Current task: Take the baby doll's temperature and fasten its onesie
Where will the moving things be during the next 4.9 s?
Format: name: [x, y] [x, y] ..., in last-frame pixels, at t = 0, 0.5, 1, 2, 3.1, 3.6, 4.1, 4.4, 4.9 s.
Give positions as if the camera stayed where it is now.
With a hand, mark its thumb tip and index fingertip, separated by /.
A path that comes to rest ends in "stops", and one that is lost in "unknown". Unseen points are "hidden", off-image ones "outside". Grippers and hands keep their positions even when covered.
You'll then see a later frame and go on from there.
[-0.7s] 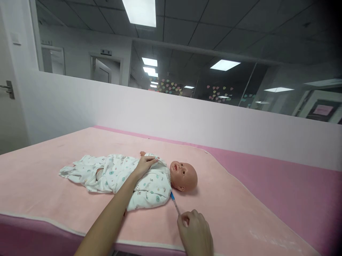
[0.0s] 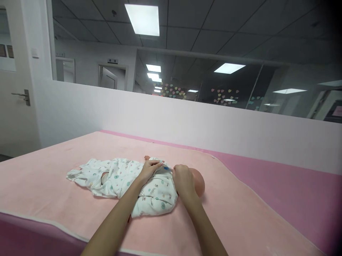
left hand: [163, 163]/[165, 163] [164, 164]/[163, 170] [164, 167]/[165, 172] [151, 162]/[153, 162] [155, 166]/[157, 165] [160, 168]/[154, 171] stops
right hand: [177, 169]/[175, 175] [167, 165]/[165, 166] [165, 163]/[163, 162] [153, 163]/[151, 164] [154, 170]/[154, 168] [203, 159]/[202, 158] [196, 170]/[191, 170] [199, 169]/[196, 164] [197, 169]/[191, 169]

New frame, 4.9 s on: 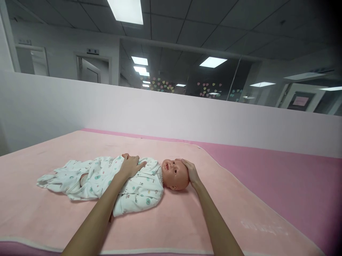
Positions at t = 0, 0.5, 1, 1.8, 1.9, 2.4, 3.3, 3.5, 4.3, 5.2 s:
left hand: [145, 161]/[138, 166] [146, 162]/[138, 166] [146, 161]/[139, 166] [145, 161]/[139, 166] [145, 161]/[139, 166] [145, 161]/[139, 164] [147, 157]/[145, 165] [148, 157]/[146, 165] [148, 158]/[150, 162] [150, 161]/[151, 156]
right hand: [182, 160]/[177, 160] [183, 159]/[181, 154] [182, 159]/[176, 161] [182, 159]/[181, 156] [182, 159]/[178, 159] [182, 159]/[179, 157] [160, 173]/[157, 177] [150, 172]/[144, 172] [152, 166]/[146, 165] [176, 156]/[173, 154]

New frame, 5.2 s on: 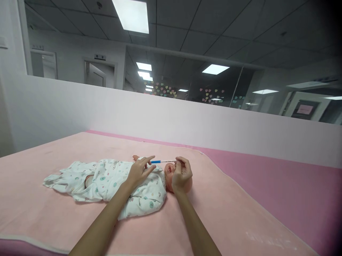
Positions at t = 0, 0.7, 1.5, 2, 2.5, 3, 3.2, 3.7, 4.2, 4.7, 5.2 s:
blue-tipped thermometer: [163, 161] [176, 158] [178, 206] stops
left hand: [154, 166]/[155, 160] [155, 167]/[154, 170] [157, 171]/[158, 173] [156, 170]/[158, 172] [157, 171]/[160, 172] [157, 174]/[161, 173] [156, 173]/[160, 172] [155, 171]/[160, 170] [156, 173]/[159, 175] [156, 175]/[158, 177] [155, 171]/[157, 176]
right hand: [180, 161]/[177, 159] [195, 165]/[194, 163] [180, 207]/[177, 206] [159, 179]/[154, 175] stops

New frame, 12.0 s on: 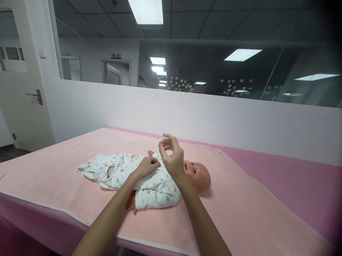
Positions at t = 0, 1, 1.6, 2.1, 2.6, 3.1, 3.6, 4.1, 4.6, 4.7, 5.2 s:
white patterned onesie: [128, 175] [135, 182] stops
left hand: [159, 164]/[159, 169] [158, 173]/[158, 174] [159, 169]/[161, 169] [159, 171]/[162, 171] [160, 170]/[162, 170] [159, 169]/[158, 167] [159, 170]/[161, 167] [158, 172]/[161, 169] [157, 171]/[159, 167] [156, 171]/[159, 167] [150, 170]/[153, 167]
right hand: [161, 147]/[163, 136] [163, 173]/[158, 173] [161, 176]/[159, 174] [161, 171]/[160, 172] [162, 174]/[162, 174] [162, 172]/[160, 172] [162, 172]/[159, 171] [163, 171]/[159, 170] [162, 170]/[159, 170] [161, 171]/[158, 169] [161, 167]/[158, 167]

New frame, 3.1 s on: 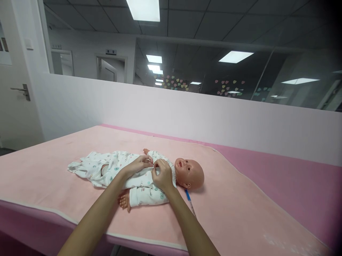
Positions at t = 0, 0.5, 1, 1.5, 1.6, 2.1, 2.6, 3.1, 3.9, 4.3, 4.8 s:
left hand: [154, 166]/[153, 164] [154, 167]/[156, 164] [153, 169]/[155, 166] [152, 168]/[154, 164] [151, 168]/[154, 164] [145, 167]/[148, 164] [143, 165]/[146, 165] [140, 170]/[144, 167] [139, 164]/[142, 159] [138, 170]/[142, 160] [138, 169]/[142, 157]
right hand: [157, 169]/[155, 169] [157, 169]/[154, 168] [158, 168]/[154, 167] [157, 167]/[154, 167] [156, 168]/[153, 166] [156, 164]/[153, 164] [140, 168]/[139, 164] [141, 169]/[140, 168] [142, 166]/[140, 167] [143, 167]/[139, 166] [144, 168]/[139, 164]

